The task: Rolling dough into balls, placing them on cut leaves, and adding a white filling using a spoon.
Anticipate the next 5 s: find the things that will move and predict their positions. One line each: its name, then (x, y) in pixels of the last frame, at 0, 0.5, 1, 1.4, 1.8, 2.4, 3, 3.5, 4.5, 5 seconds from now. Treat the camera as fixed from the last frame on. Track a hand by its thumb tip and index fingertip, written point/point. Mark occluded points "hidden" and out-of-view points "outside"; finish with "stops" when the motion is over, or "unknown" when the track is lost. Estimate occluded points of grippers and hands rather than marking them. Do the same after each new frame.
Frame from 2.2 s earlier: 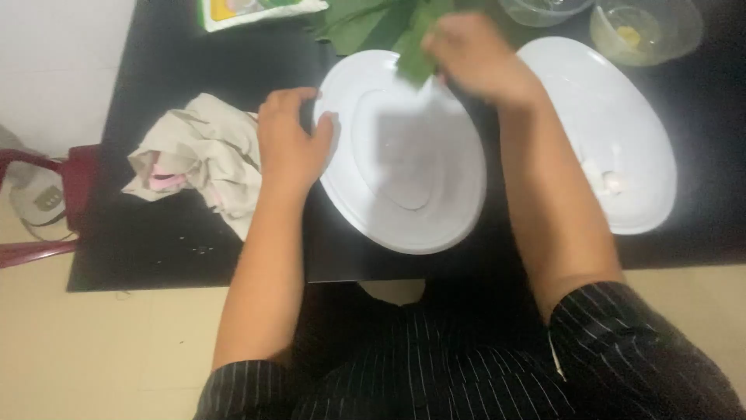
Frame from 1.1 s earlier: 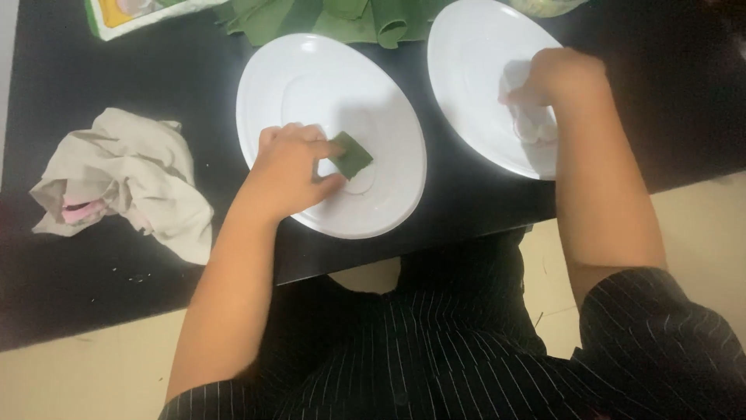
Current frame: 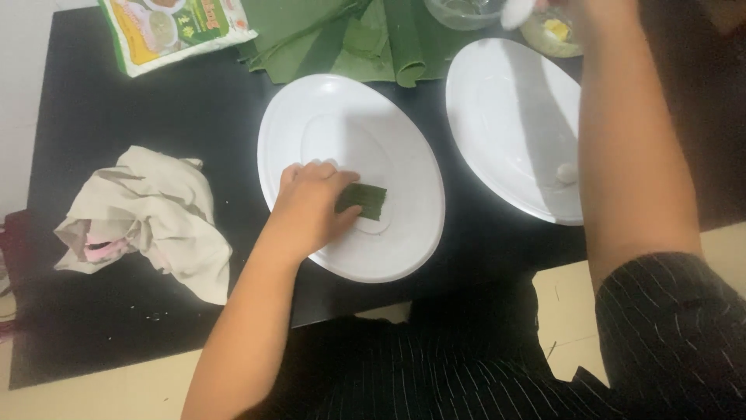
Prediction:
small cut green leaf piece: (364, 201) (362, 200) (346, 189) (339, 183) (335, 187) (335, 187) (339, 184) (350, 186) (363, 197) (358, 200)
white plastic spoon: (519, 12) (475, 54) (424, 104) (376, 150) (373, 165) (378, 160) (380, 166) (360, 167) (378, 163) (390, 176)
left hand: (353, 212)/(353, 183) (351, 212)/(351, 190) (340, 198)/(335, 180) (337, 193)/(329, 178) (335, 197)/(332, 180) (336, 198)/(333, 180) (321, 193)/(329, 183) (338, 202)/(335, 188) (333, 196)/(339, 194) (330, 191)/(339, 197)

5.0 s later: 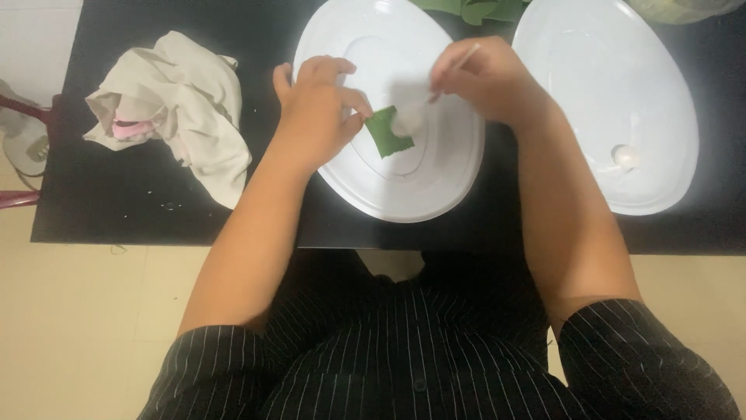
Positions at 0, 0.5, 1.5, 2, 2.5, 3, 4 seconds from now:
small cut green leaf piece: (387, 132) (383, 125) (390, 129) (392, 135) (398, 128) (404, 124) (404, 124)
white plastic spoon: (427, 103) (417, 116) (434, 97) (413, 97) (451, 68) (474, 38) (653, 179)
left hand: (360, 117)/(368, 126) (363, 118)/(370, 129) (364, 118)/(370, 128) (363, 117)/(372, 127) (366, 112)/(375, 120) (394, 85)/(404, 73) (400, 161)/(413, 90)
right hand: (443, 81)/(434, 95) (434, 89)/(420, 112) (449, 71)/(439, 86) (436, 79)/(426, 97) (470, 40)/(465, 52) (500, 24)/(495, 26) (665, 190)/(662, 184)

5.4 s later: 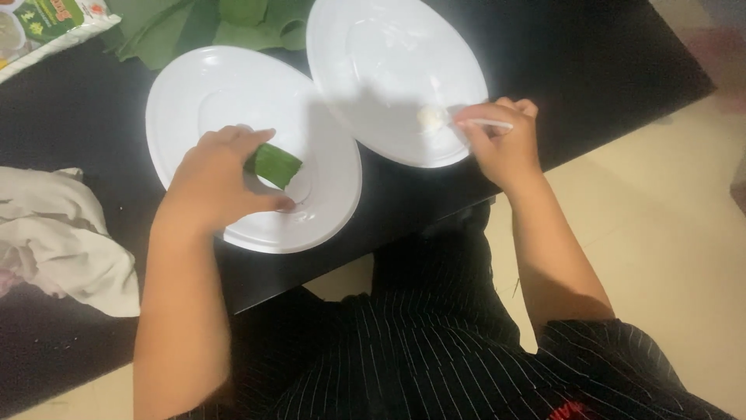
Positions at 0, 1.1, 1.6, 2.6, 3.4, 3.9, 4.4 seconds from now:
white plastic spoon: (457, 120) (465, 80) (468, 68) (313, 110) (391, 102) (385, 100) (385, 100)
white oval plate: (397, 72) (382, 76) (381, 79) (381, 79) (381, 79) (392, 67) (383, 64)
small white dough piece: hidden (432, 81) (433, 66) (209, 159) (206, 151) (197, 149) hidden
white dough lump: (430, 118) (415, 95) (397, 104) stops
left hand: (289, 209)/(270, 135) (292, 210)/(271, 136) (286, 184)/(267, 124) (107, 130)/(188, 79) (85, 133)/(173, 62) (77, 139)/(155, 70) (114, 136)/(176, 68)
right hand: (462, 125)/(456, 123) (482, 78)/(483, 74) (481, 65)/(484, 63) (332, 109)/(334, 113) (401, 141)/(396, 118) (383, 141)/(381, 138) (166, 238)/(114, 143)

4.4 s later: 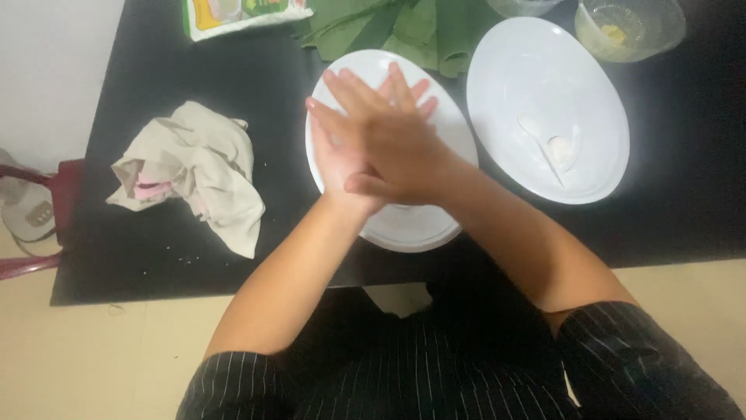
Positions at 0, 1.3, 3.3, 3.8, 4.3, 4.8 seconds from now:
left hand: (306, 101)/(372, 62) (337, 102)/(389, 100) (368, 111)/(416, 100) (363, 110)/(406, 95) (360, 109)/(400, 93) (317, 105)/(388, 87)
right hand: (335, 197)/(313, 107) (376, 111)/(378, 65) (395, 101)/(378, 61) (386, 106)/(374, 71) (375, 111)/(365, 78) (386, 118)/(361, 70)

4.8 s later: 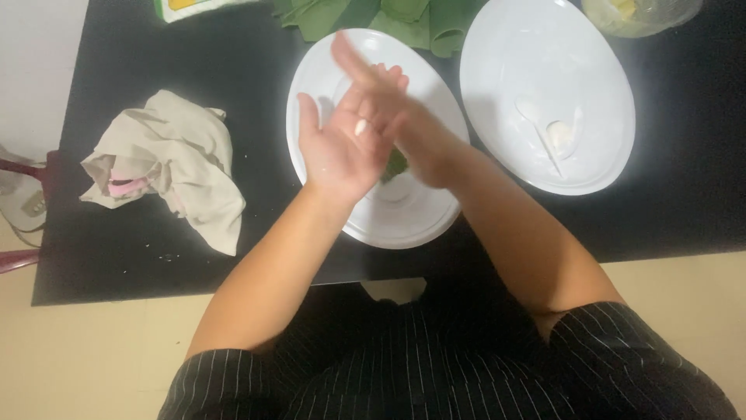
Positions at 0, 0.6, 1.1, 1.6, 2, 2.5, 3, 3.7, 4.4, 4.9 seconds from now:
small cut green leaf piece: (395, 165) (395, 165) (395, 165) (391, 163) (381, 132) (363, 115) (367, 103) (369, 107) (361, 105) (351, 90)
white plastic spoon: (537, 131) (537, 131) (537, 131) (537, 131) (537, 131) (537, 131) (537, 131) (531, 91) (386, 96) (374, 84)
small white dough piece: (361, 126) (348, 119) (388, 77) (408, 68) (408, 60) (366, 108) (367, 101) (367, 104) (367, 98) (356, 80)
left hand: (299, 92)/(375, 70) (270, 87)/(350, 46) (364, 100)/(364, 84) (386, 172)/(381, 140) (372, 119)/(373, 113) (331, 82)/(363, 84) (332, 96)/(356, 82) (332, 90)/(359, 89) (341, 91)/(365, 81) (319, 81)/(348, 63)
right hand: (364, 110)/(338, 55) (350, 132)/(362, 130) (382, 87)/(391, 81) (405, 79)/(415, 78) (404, 72)/(411, 67) (371, 114)/(367, 106) (421, 60)/(415, 53) (528, 87)/(547, 96) (412, 95)/(398, 99) (397, 91)/(379, 96)

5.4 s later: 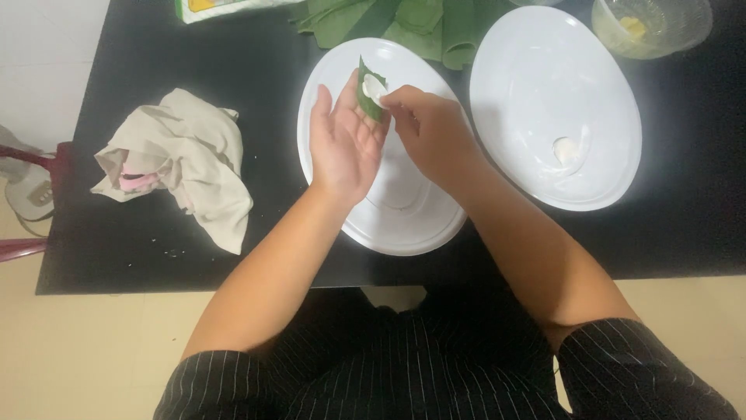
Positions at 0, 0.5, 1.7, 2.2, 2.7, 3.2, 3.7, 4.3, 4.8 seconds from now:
small cut green leaf piece: (369, 92) (370, 95) (380, 113) (387, 104) (384, 99) (379, 99) (373, 102) (361, 92) (360, 91)
white plastic spoon: (380, 94) (378, 102) (397, 109) (403, 101) (405, 91) (407, 82) (393, 100) (376, 100) (366, 113)
small white dough piece: (368, 86) (367, 92) (379, 113) (382, 105) (378, 99) (378, 96) (373, 105) (359, 86) (356, 93)
left hand: (322, 89)/(361, 67) (339, 92)/(352, 74) (352, 85)/(388, 90) (376, 98)/(393, 83) (373, 98)/(388, 73) (377, 106)/(383, 76) (363, 104)/(379, 80) (318, 85)/(350, 66) (334, 91)/(347, 73)
right hand: (399, 109)/(381, 104) (399, 118)/(381, 114) (448, 99)/(398, 122) (450, 95)/(404, 113) (421, 86)/(404, 97) (428, 82)/(412, 81) (440, 87)/(401, 103) (424, 102)/(389, 96) (417, 117)/(391, 129)

